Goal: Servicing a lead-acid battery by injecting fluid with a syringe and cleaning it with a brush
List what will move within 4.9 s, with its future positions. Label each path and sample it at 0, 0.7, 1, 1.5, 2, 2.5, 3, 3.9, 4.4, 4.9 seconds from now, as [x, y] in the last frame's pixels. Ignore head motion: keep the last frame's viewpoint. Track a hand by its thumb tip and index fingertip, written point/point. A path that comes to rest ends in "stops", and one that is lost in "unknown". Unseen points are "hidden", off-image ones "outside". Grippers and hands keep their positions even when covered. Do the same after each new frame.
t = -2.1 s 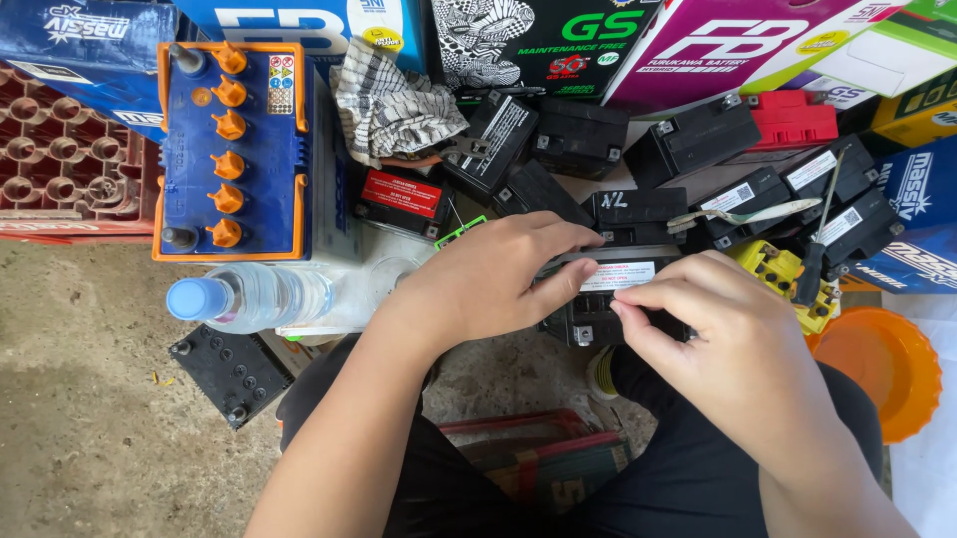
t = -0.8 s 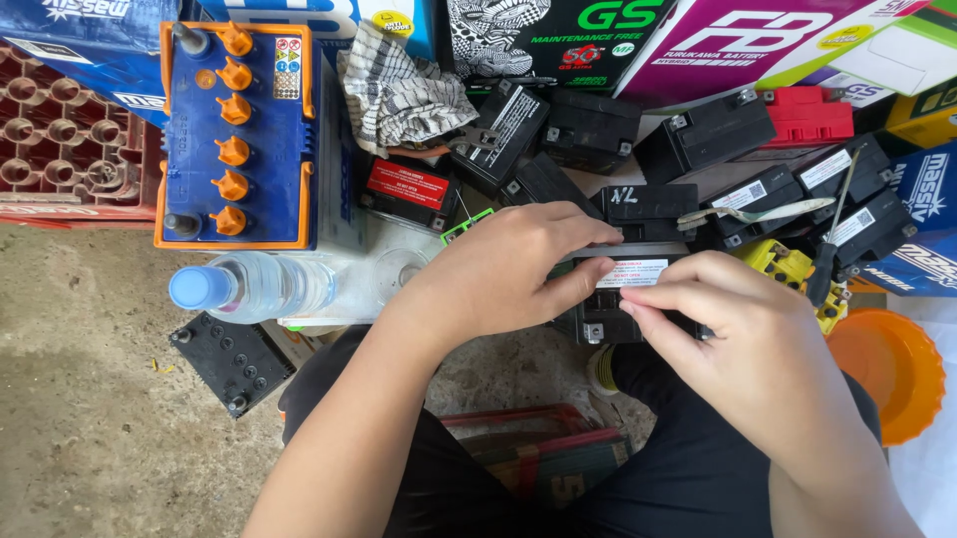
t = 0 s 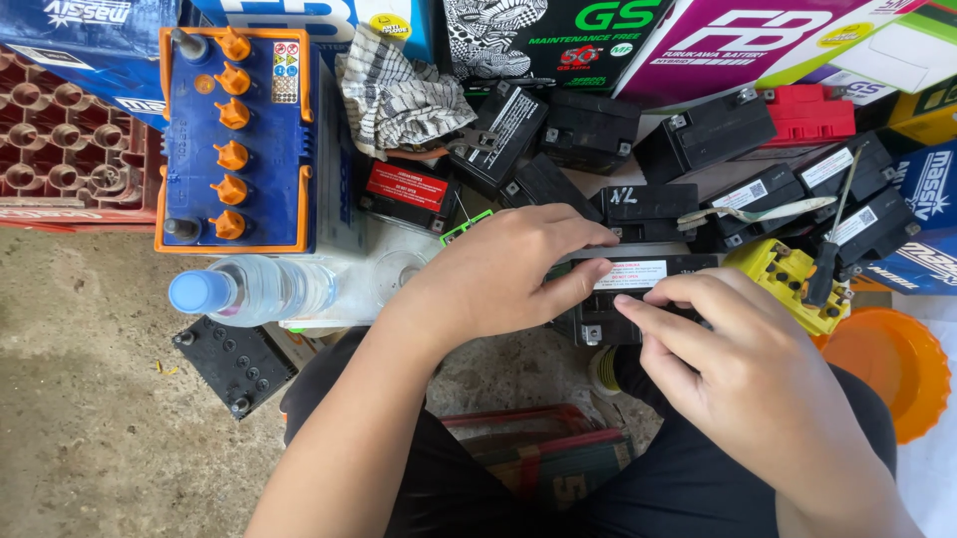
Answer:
left hand: [600, 265]/[608, 242] [598, 264]/[601, 240] [589, 251]/[604, 226] [574, 239]/[599, 221] [568, 235]/[596, 218] [544, 232]/[576, 215] [532, 245]/[575, 216] [626, 288]/[629, 272] [593, 310]/[619, 294] [574, 325]/[606, 316]
right hand: [652, 333]/[626, 306] [730, 249]/[720, 230] [690, 286]/[683, 282] [634, 283]/[635, 288] [687, 290]/[671, 267] [638, 324]/[633, 300] [615, 319]/[615, 303] [646, 297]/[643, 281] [667, 244]/[667, 211] [617, 273]/[613, 253]

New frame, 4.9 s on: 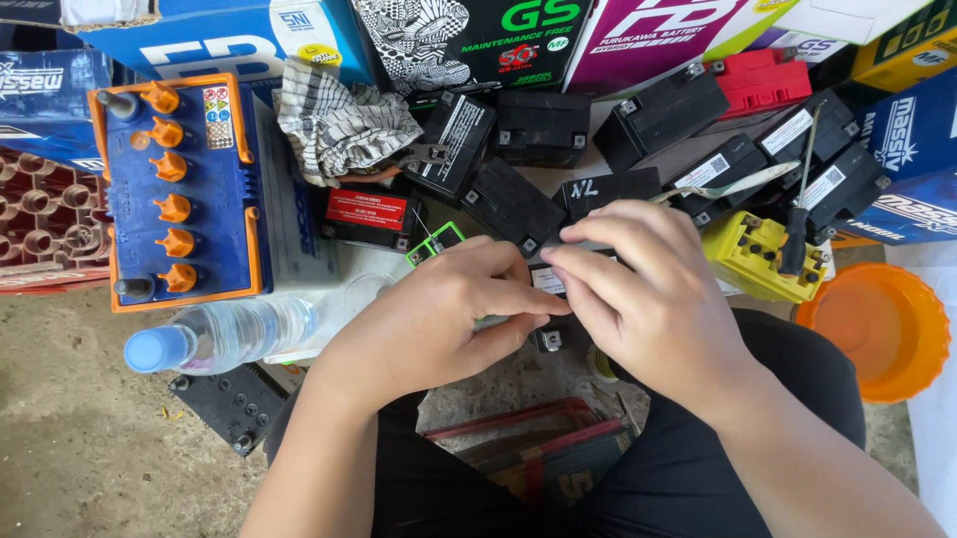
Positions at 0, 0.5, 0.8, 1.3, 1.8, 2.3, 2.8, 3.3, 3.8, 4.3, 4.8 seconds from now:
left hand: [526, 330]/[554, 318] [527, 294]/[545, 277] [538, 300]/[546, 285] [513, 298]/[524, 276] [518, 315]/[540, 275] [518, 316]/[539, 261] [517, 312]/[540, 263] [519, 312]/[538, 263] [533, 299]/[543, 254] [534, 317]/[568, 248] [532, 324]/[571, 252]
right hand: [563, 273]/[554, 254] [554, 286]/[548, 263] [545, 289]/[555, 280] [568, 312]/[562, 295] [556, 321]/[546, 304] [558, 321]/[548, 291] [583, 345]/[554, 321] [579, 346]/[547, 310] [674, 199]/[659, 168] [658, 181]/[651, 158] [626, 285]/[612, 274]

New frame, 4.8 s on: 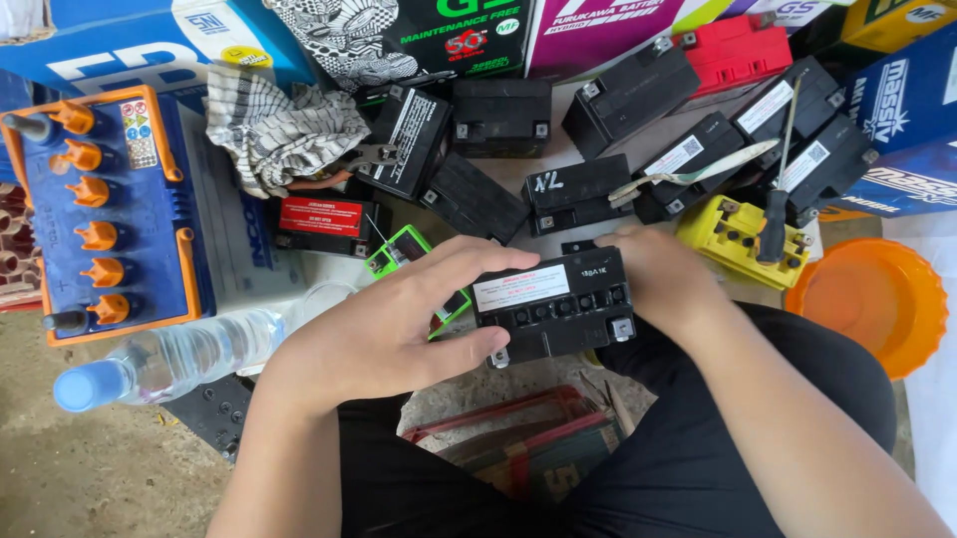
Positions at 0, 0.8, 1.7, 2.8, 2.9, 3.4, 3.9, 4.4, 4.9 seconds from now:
black plastic battery cover strip: [591, 245] [696, 269] [552, 315] [552, 312] [554, 311] [549, 309] [543, 312] [550, 311] [552, 312]
left hand: [490, 345]/[531, 265] [485, 284]/[497, 253] [507, 331]/[524, 261] [529, 332]/[536, 261] [530, 327]/[540, 260] [517, 306]/[501, 247] [505, 311]/[493, 272] [536, 319]/[504, 271] [535, 314]/[512, 268]
right hand: [608, 283]/[594, 272] [699, 285]/[692, 272] [564, 340]/[547, 320] [593, 297]/[581, 230] [592, 297]/[577, 227] [594, 274]/[575, 232] [596, 288]/[575, 242] [595, 294]/[579, 254] [565, 301]/[566, 237]

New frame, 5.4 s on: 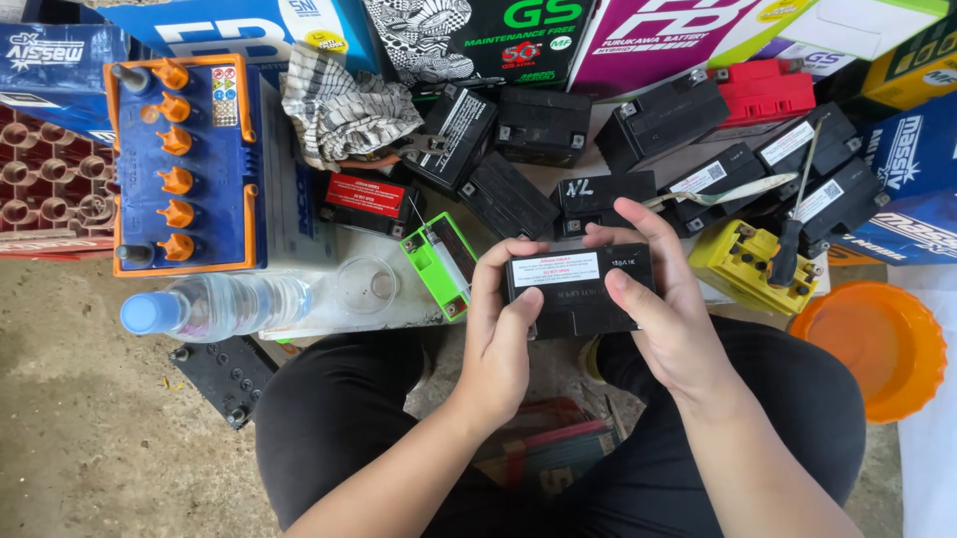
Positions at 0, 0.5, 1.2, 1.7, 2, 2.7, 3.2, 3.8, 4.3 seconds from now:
black plastic battery cover strip: [580, 293] [582, 293] [580, 293] [580, 292] [583, 293] [599, 288] [601, 314] [583, 304] [580, 297]
left hand: [535, 292]/[539, 249] [537, 289]/[538, 252] [530, 290]/[538, 250] [531, 292]/[536, 249] [530, 292]/[539, 249] [557, 291]/[562, 235] [591, 344]/[593, 310] [521, 297]/[499, 227] [522, 302]/[523, 231]
right hand: [606, 278]/[618, 204] [622, 277]/[620, 205] [641, 290]/[636, 198] [637, 289]/[629, 195] [634, 292]/[625, 202] [631, 285]/[675, 298] [630, 347]/[651, 298] [645, 321]/[632, 292] [619, 305]/[616, 278]

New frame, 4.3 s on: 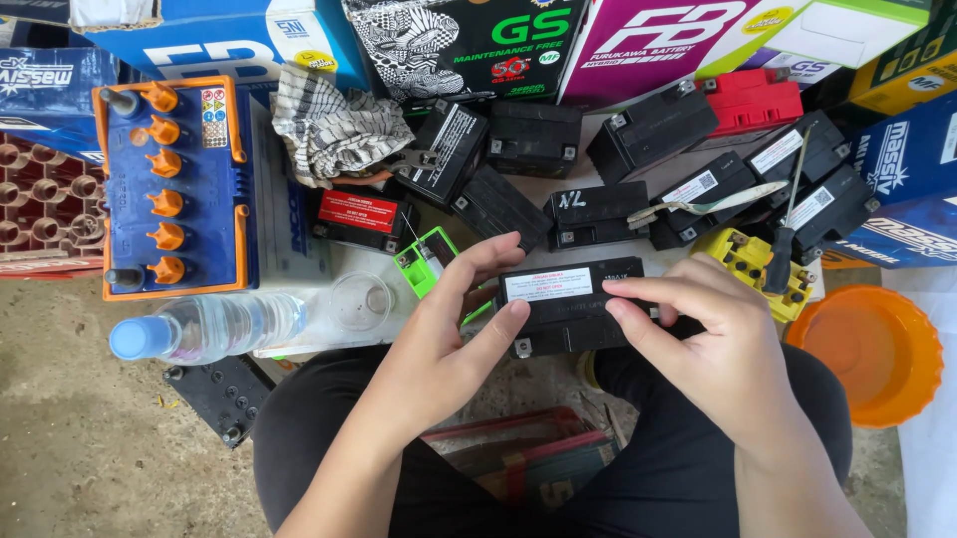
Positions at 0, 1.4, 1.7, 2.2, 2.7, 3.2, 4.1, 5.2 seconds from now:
left hand: [520, 313]/[520, 244] [522, 307]/[549, 254] [533, 305]/[550, 257] [549, 311]/[554, 263] [536, 308]/[551, 249] [537, 321]/[548, 265] [584, 307]/[579, 251] [539, 313]/[558, 254]
right hand: [616, 315]/[613, 289] [622, 289]/[617, 229] [626, 287]/[605, 240] [632, 289]/[610, 246] [627, 286]/[606, 240] [625, 292]/[604, 248] [597, 293]/[594, 241] [642, 286]/[613, 220]

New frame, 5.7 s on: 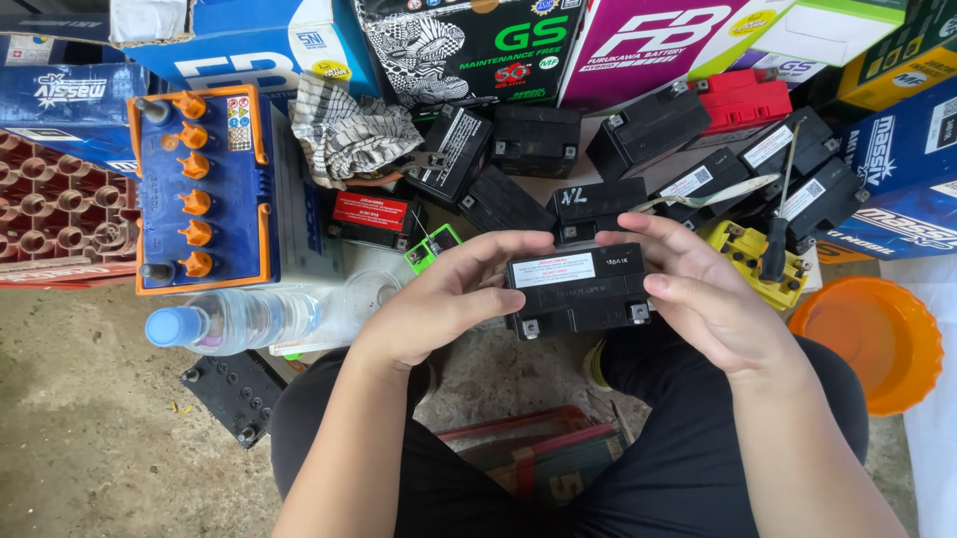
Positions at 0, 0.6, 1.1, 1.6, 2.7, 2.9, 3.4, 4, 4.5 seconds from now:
small black battery with white warning label: [577, 290] [576, 288] [580, 291] [575, 293] [684, 283] [668, 284] [659, 275] [669, 271] [652, 276]
left hand: [524, 307]/[549, 241] [524, 306]/[554, 237] [513, 299]/[544, 233] [517, 288]/[529, 197] [546, 260]/[565, 181] [542, 253]/[561, 176] [537, 241]/[556, 178] [532, 227]/[544, 177] [473, 215]/[495, 174]
right hand: [647, 285]/[616, 214] [633, 291]/[635, 203] [558, 345]/[527, 230] [546, 341]/[513, 260] [664, 314]/[676, 248] [640, 313]/[638, 249] [637, 306]/[647, 242] [637, 302]/[648, 217] [592, 237]/[579, 173]

